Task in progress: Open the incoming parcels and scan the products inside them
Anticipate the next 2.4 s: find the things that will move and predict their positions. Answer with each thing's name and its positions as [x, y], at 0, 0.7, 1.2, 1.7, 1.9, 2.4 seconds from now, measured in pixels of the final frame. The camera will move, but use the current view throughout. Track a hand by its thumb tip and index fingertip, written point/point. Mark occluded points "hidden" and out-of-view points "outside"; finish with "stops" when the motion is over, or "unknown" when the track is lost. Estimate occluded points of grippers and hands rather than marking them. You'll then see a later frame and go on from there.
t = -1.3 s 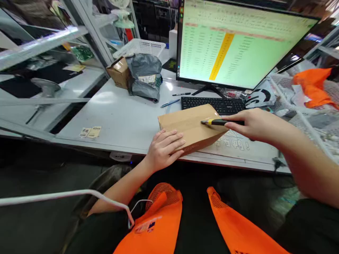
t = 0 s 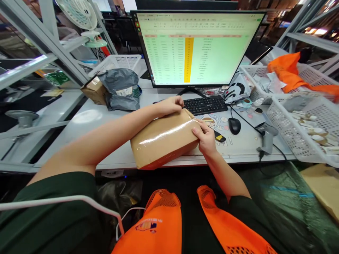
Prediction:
brown cardboard box with white lettering: [165, 139] [163, 147] [166, 152] [163, 150] [158, 145] [114, 124]
small bottle with white cap: hidden hidden hidden hidden [135, 171] [92, 144]
left hand: [185, 111]/[186, 108] [183, 116]/[185, 115] [167, 105]/[161, 108] [155, 179]/[148, 168] [117, 174]/[99, 167] [30, 128]/[65, 111]
right hand: [191, 127]/[189, 123] [205, 140]/[201, 141] [211, 147]/[211, 154] [174, 154]/[182, 150] [213, 130]/[203, 129] [185, 149]/[183, 138]

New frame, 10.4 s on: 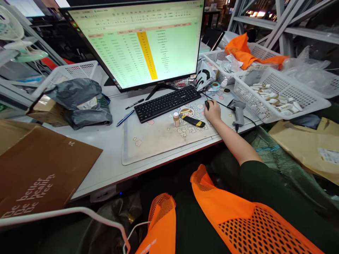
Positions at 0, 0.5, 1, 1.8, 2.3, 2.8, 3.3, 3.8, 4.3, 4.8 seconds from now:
black and yellow utility knife: [193, 121] [189, 118] [178, 127] [163, 136] stops
small bottle with white cap: [176, 120] [176, 120] [124, 123] [117, 128] stops
right hand: [206, 107]/[208, 102] [189, 117]/[190, 112] [182, 129]/[179, 124] [168, 109]/[167, 106] [163, 110]/[162, 104] [162, 107]/[162, 100] [169, 99]/[170, 93] [168, 100]/[170, 94] [169, 101]/[170, 96] [170, 103]/[167, 102]

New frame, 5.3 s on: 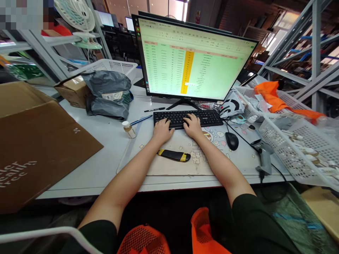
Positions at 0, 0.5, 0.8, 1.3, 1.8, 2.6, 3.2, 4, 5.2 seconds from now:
right hand: [184, 123]/[182, 120] [181, 123]/[180, 117] [185, 121]/[185, 114] [226, 137]/[228, 130] [227, 139]/[228, 132] [227, 138]/[228, 132] [227, 138]/[228, 132] [227, 138]/[228, 132] [223, 137]/[226, 130]

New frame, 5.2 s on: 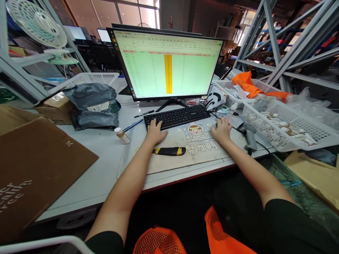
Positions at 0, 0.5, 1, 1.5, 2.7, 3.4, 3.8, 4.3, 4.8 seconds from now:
right hand: [212, 127]/[214, 121] [191, 118]/[193, 115] [214, 126]/[217, 121] [217, 129]/[220, 123] stops

